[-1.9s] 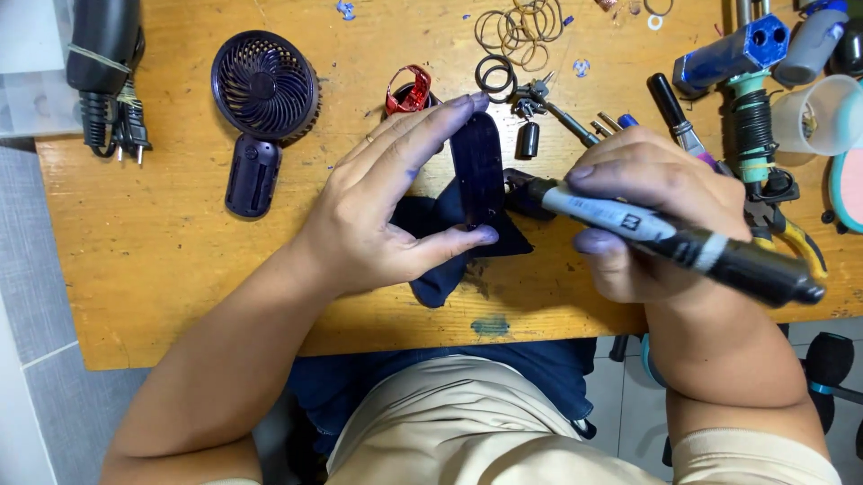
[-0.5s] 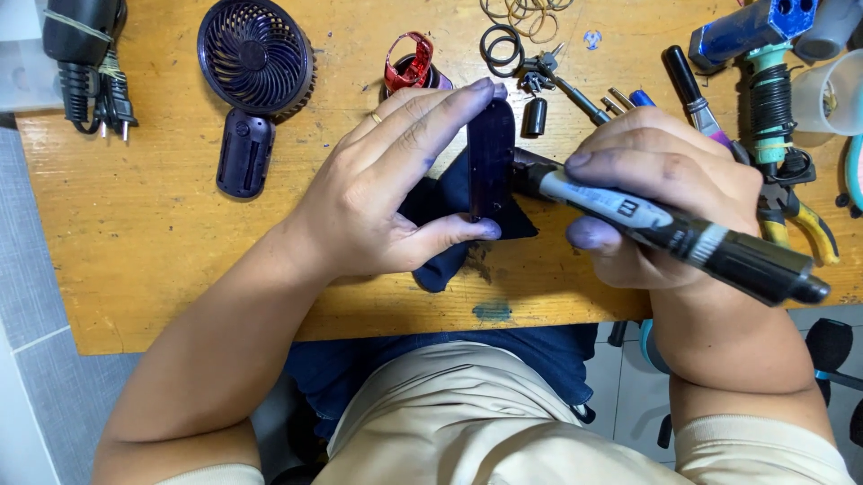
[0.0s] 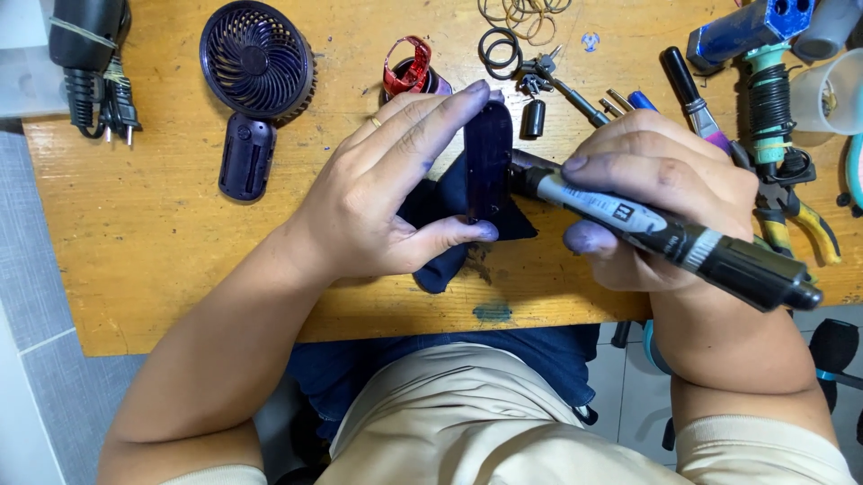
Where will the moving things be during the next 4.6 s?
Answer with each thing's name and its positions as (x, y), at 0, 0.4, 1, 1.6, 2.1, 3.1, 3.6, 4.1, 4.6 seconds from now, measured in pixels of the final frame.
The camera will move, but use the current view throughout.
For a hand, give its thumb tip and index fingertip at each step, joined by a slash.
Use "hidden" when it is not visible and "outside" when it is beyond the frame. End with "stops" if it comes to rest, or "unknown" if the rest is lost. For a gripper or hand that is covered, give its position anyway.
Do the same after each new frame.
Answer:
black and grey marker: (666, 234) (659, 233) (665, 236) (664, 239) (664, 243) (658, 257) (660, 258) (655, 252) (662, 247)
right hand: (570, 233)/(570, 172) (564, 240)/(557, 186) (569, 245)/(561, 196) (572, 246)/(570, 184) (569, 247)/(558, 199) (567, 259)/(556, 204) (564, 247)/(579, 203) (565, 247)/(560, 203) (570, 242)/(571, 194)

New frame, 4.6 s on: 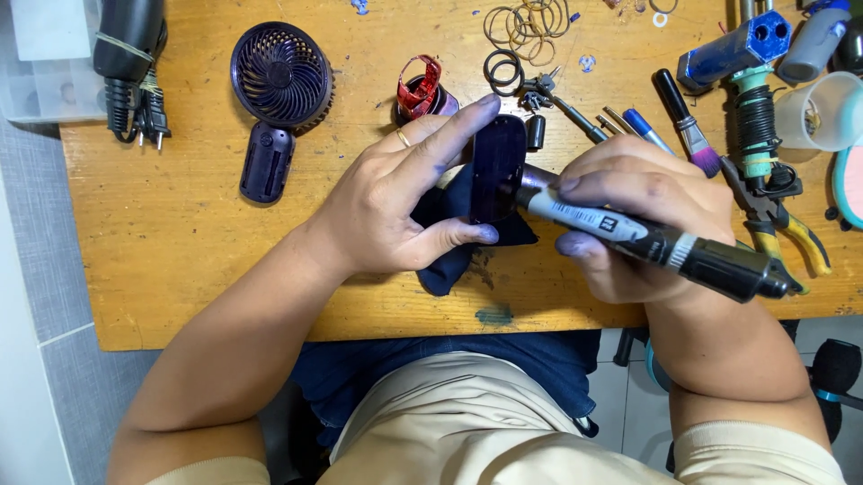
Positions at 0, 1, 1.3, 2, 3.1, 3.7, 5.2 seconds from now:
black and grey marker: (651, 242) (644, 214) (655, 179) (661, 171) (556, 102) (667, 159) (714, 475)
dark purple fan handle cover: (498, 168) (499, 168) (501, 168) (500, 149) (540, 219) (495, 151) (501, 140)
left hand: (496, 239)/(476, 105) (495, 238)/(483, 104) (498, 239)/(487, 97) (506, 217)/(492, 80) (532, 285)/(545, 143) (507, 211)/(467, 66) (509, 203)/(479, 67)
right hand: (567, 237)/(569, 195) (578, 211)/(572, 168) (593, 184)/(576, 145) (605, 174)/(592, 129) (551, 128)/(529, 94) (619, 131)/(625, 88) outside/(669, 456)

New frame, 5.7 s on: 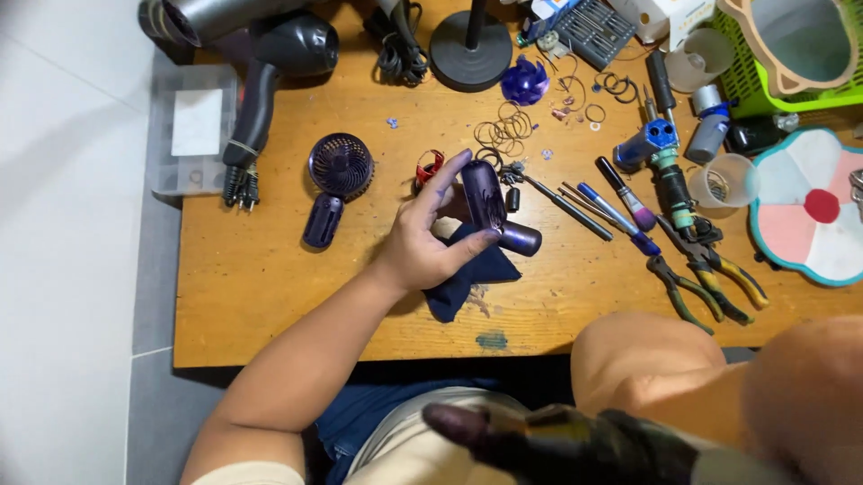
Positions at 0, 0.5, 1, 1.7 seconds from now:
black and grey marker: (661, 455) (635, 442) (615, 173) (560, 220)
dark purple fan handle cover: (483, 197) (480, 203) (476, 195) (472, 252)
left hand: (492, 237)/(467, 157) (490, 243)/(465, 162) (487, 232)/(456, 150) (468, 294)/(479, 224)
right hand: (604, 430)/(624, 415) (636, 409)/(651, 411) (592, 177)/(595, 136) (583, 226)/(549, 197)

